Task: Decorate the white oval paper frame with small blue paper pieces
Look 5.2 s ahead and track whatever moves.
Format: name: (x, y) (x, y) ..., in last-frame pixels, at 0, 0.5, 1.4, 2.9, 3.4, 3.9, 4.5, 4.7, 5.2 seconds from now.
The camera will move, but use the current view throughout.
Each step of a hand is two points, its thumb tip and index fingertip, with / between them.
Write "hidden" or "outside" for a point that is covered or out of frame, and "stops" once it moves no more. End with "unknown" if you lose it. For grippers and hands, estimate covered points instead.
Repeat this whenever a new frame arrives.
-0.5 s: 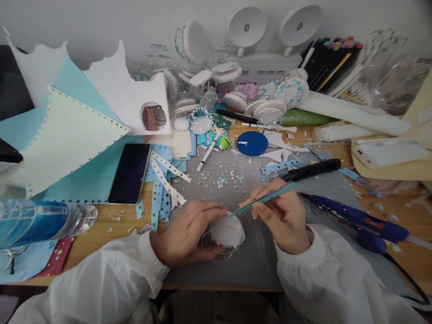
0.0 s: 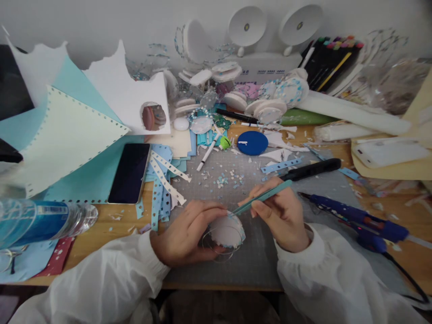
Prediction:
white oval paper frame with blue decorations: (227, 233) (227, 232) (227, 235) (229, 239) (228, 239) (227, 243) (224, 244) (225, 244) (227, 241)
teal tweezers: (263, 197) (259, 196) (257, 196) (256, 195) (255, 195) (291, 177) (261, 186) (264, 186) (265, 187)
left hand: (222, 246)/(227, 213) (222, 248)/(229, 214) (223, 252)/(229, 217) (226, 263)/(232, 217) (226, 261)/(232, 216) (221, 271)/(225, 218) (221, 269)/(229, 219) (224, 271)/(229, 218) (229, 276)/(231, 219)
right hand: (253, 201)/(257, 200) (250, 200)/(253, 201) (251, 198)/(253, 198) (250, 195)/(254, 196) (252, 193)/(254, 193) (269, 177)/(281, 173) (246, 184)/(248, 186) (249, 182)/(253, 185) (254, 188)/(265, 187)

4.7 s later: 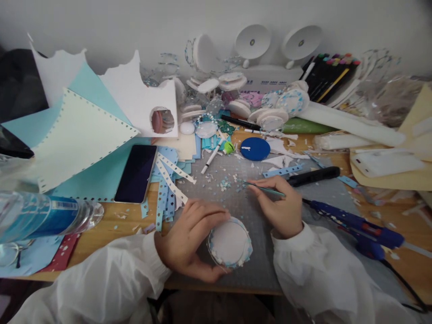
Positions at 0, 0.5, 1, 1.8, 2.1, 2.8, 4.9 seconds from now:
teal tweezers: (267, 190) (268, 190) (253, 203) (254, 205) (253, 205) (258, 201) (195, 241)
left hand: (227, 270)/(234, 218) (232, 276)/(234, 221) (217, 215)/(216, 208) (215, 210)/(219, 211) (216, 210)/(219, 212) (214, 212)/(218, 213) (210, 218)/(202, 233)
right hand: (252, 186)/(256, 188) (257, 191)/(268, 190) (244, 205)/(256, 204) (245, 208)/(255, 206) (244, 207)/(254, 204) (250, 203)/(259, 201) unknown

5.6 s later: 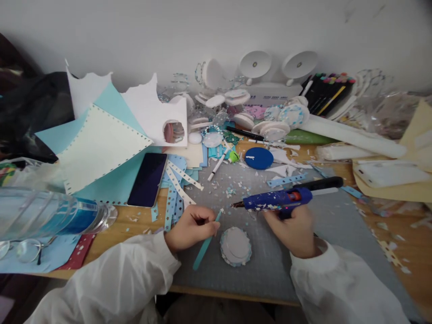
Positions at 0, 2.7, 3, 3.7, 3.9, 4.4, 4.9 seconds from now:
teal tweezers: (207, 241) (207, 246) (211, 247) (267, 213) (288, 190) (276, 197) (268, 206)
blue hot glue gun: (278, 200) (359, 232) stops
left hand: (224, 225)/(205, 237) (224, 227)/(212, 242) (222, 221)/(217, 237) (221, 213)/(224, 227) (227, 226)/(230, 229) (227, 227)/(223, 231) (232, 227)/(223, 228)

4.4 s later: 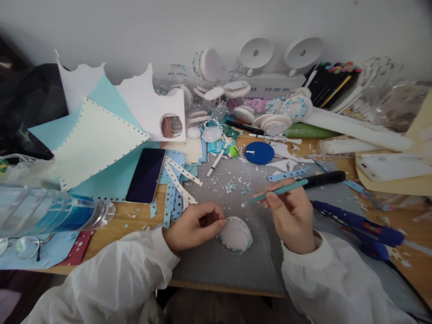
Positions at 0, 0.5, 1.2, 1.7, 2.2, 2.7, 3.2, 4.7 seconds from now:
white oval paper frame with blue decorations: (236, 234) (236, 234) (235, 236) (235, 236) (234, 236) (232, 235) (233, 242) (231, 247)
teal tweezers: (277, 192) (269, 201) (266, 203) (266, 203) (265, 201) (262, 202) (291, 184) (260, 191)
left hand: (226, 223)/(223, 226) (232, 222)/(222, 224) (231, 223)/(222, 225) (231, 223)/(222, 224) (231, 222)/(223, 225) (231, 222)/(221, 226) (230, 222)/(225, 227) (217, 213)/(226, 213)
right hand: (267, 193)/(270, 191) (257, 204)/(258, 203) (255, 205)/(257, 204) (254, 204)/(255, 204) (255, 203)/(256, 202) (252, 206)/(252, 203) (271, 183)/(276, 180) (248, 188)/(248, 189)

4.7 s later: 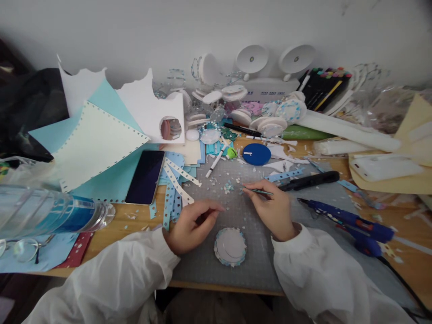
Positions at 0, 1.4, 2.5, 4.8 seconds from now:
teal tweezers: (257, 191) (257, 203) (256, 203) (347, 293)
left hand: (216, 213)/(224, 212) (219, 206)/(222, 207) (224, 217)/(225, 214) (230, 229)/(226, 227)
right hand: (246, 188)/(246, 189) (246, 205)/(252, 202) (248, 205)/(252, 205) (290, 250)/(288, 255)

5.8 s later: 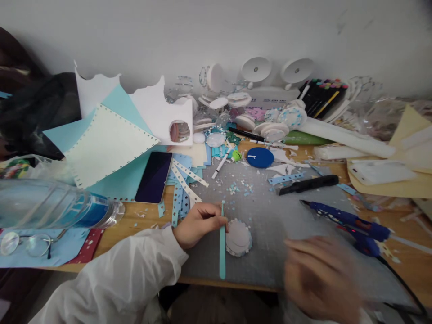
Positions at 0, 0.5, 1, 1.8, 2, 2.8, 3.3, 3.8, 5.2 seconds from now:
teal tweezers: (222, 243) (212, 233) (215, 236) (217, 237) (217, 238) stops
blue hot glue gun: (353, 223) (357, 228) (384, 205) (281, 193) (280, 194) (276, 195) (276, 196) (276, 197) hidden
left hand: (231, 220)/(226, 233) (227, 213)/(217, 226) (232, 219)/(218, 230) (235, 223)/(215, 231) (233, 225)/(216, 232) stops

